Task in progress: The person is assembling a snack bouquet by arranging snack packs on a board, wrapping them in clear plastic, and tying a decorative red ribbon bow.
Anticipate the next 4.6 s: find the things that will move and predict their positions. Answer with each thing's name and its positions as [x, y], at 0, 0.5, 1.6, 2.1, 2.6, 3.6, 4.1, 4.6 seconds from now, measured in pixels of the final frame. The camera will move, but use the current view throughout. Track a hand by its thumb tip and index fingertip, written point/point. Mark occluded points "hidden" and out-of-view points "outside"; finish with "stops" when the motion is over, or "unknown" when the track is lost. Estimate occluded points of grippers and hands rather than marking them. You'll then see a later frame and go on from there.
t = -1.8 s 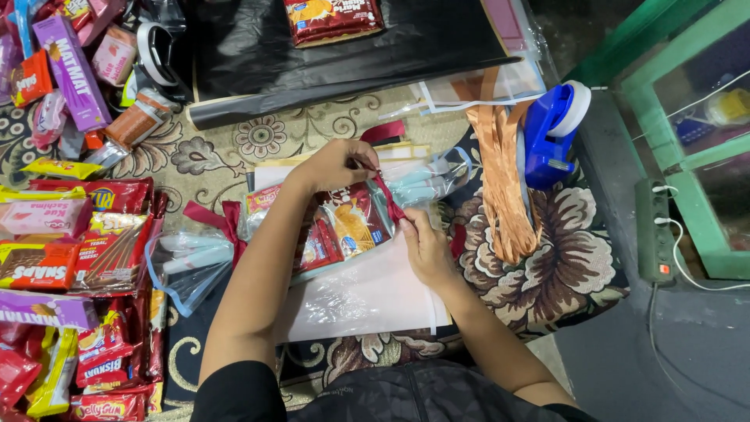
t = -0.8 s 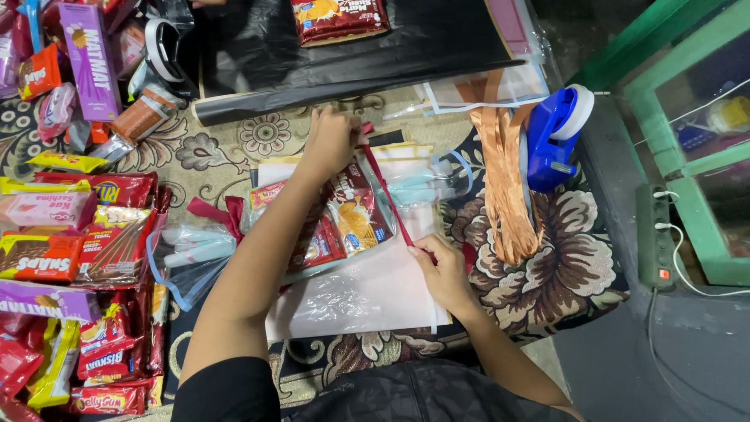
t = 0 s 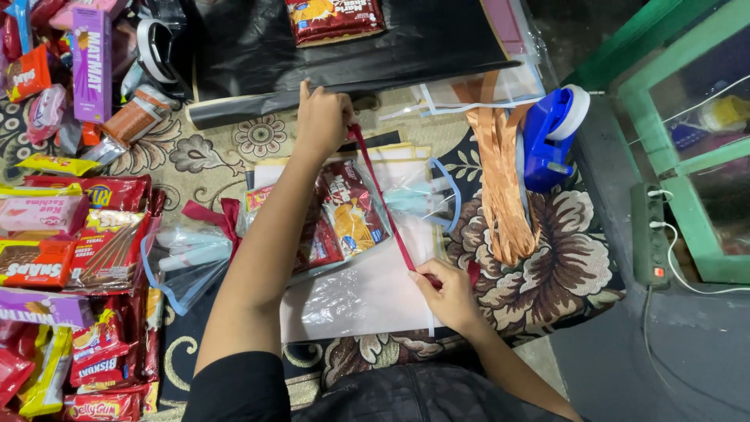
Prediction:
left hand: [345, 119]/[347, 119] [369, 139]/[376, 137] [375, 149]/[386, 144] [394, 168]/[412, 154] [387, 185]/[401, 145] [377, 191]/[405, 131] [395, 207]/[374, 161] [394, 199]/[384, 172]
right hand: [413, 274]/[415, 272] [389, 265]/[394, 253] [404, 265]/[403, 255] [397, 204]/[397, 198] [393, 197]/[400, 188] [390, 208]/[387, 203] [397, 206]/[384, 197] [408, 215]/[398, 191]

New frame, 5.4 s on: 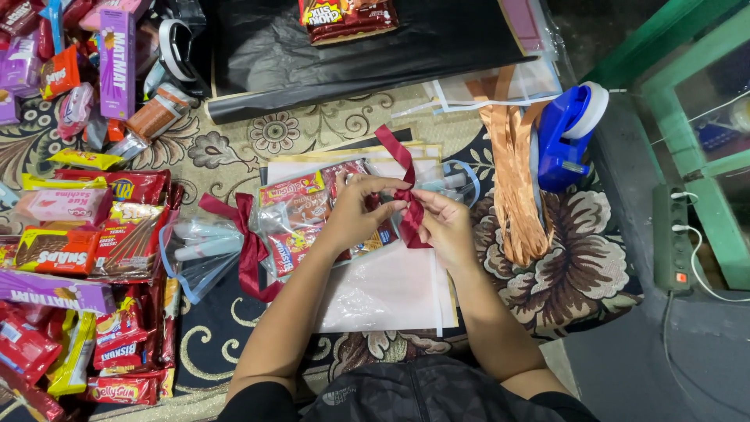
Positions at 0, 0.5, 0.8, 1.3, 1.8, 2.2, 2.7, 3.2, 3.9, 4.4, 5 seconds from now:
red satin ribbon: [409, 197] [406, 196] [403, 196] [398, 200] [400, 199] [397, 196] [396, 194] [389, 186] [393, 187] [390, 188] [397, 195]
left hand: [407, 205]/[410, 184] [402, 196]/[404, 187] [400, 193]/[404, 186] [400, 185]/[406, 182] [399, 173]/[405, 173] [397, 182]/[402, 171] [396, 178]/[405, 169] [399, 169]/[406, 160] [395, 161]/[404, 145] [395, 121]/[408, 125] [389, 154]/[398, 132]
right hand: [412, 206]/[413, 190] [472, 184]/[509, 161] [427, 208]/[428, 191] [406, 201]/[408, 199] [416, 216]/[415, 216] [413, 213]/[406, 212] [409, 212]/[398, 213] [408, 220]/[404, 226] [411, 233]/[405, 234] [405, 237]/[418, 220] [407, 237]/[404, 240]

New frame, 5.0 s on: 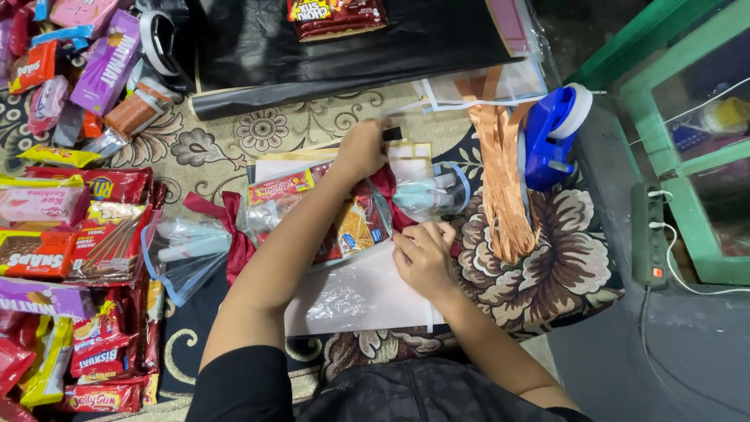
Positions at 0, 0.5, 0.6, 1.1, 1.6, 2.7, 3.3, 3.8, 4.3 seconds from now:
plastic-wrapped snack bouquet: [337, 218] [337, 218] [337, 218] [337, 218] [277, 250] [301, 233] [305, 229] [307, 223] [286, 252]
red satin ribbon: [390, 197] [388, 198] [386, 202] [378, 240] stops
left hand: [379, 153]/[388, 131] [383, 186]/[374, 165] [385, 175]/[376, 164] [322, 146]/[316, 145] [373, 189]/[369, 176] [400, 209]/[392, 198] [394, 216]/[393, 209] [393, 216]/[394, 209] [406, 207]/[392, 168]
right hand: [398, 237]/[395, 240] [401, 238]/[400, 223] [407, 233]/[399, 235] [397, 266]/[389, 258] [422, 212]/[428, 202] [447, 183]/[450, 184] [481, 148]/[451, 165] [429, 146]/[432, 144] [478, 170]/[475, 166]

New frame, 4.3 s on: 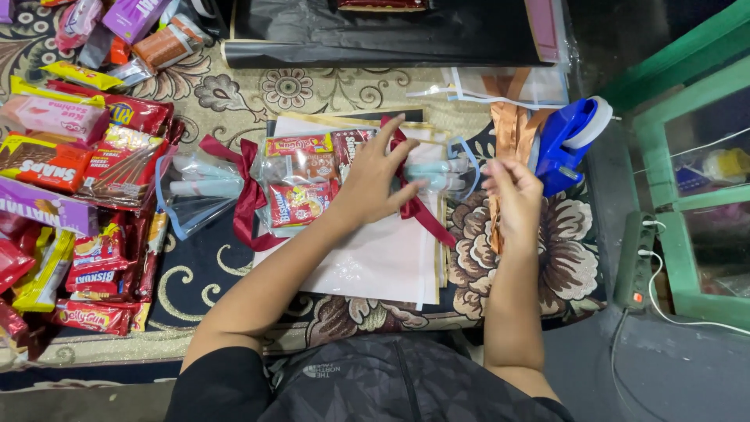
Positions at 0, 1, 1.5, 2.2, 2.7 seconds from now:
red satin ribbon: [409, 193] [393, 181] [398, 176] [394, 175] [400, 168]
left hand: [423, 183]/[416, 144] [307, 136]/[294, 140] [306, 139]/[294, 139] [306, 139]/[294, 142] [291, 97]/[294, 132]
right hand: [496, 162]/[493, 159] [407, 194]/[417, 184] [415, 183]/[419, 172] [403, 204]/[398, 183] [383, 241]/[377, 227]

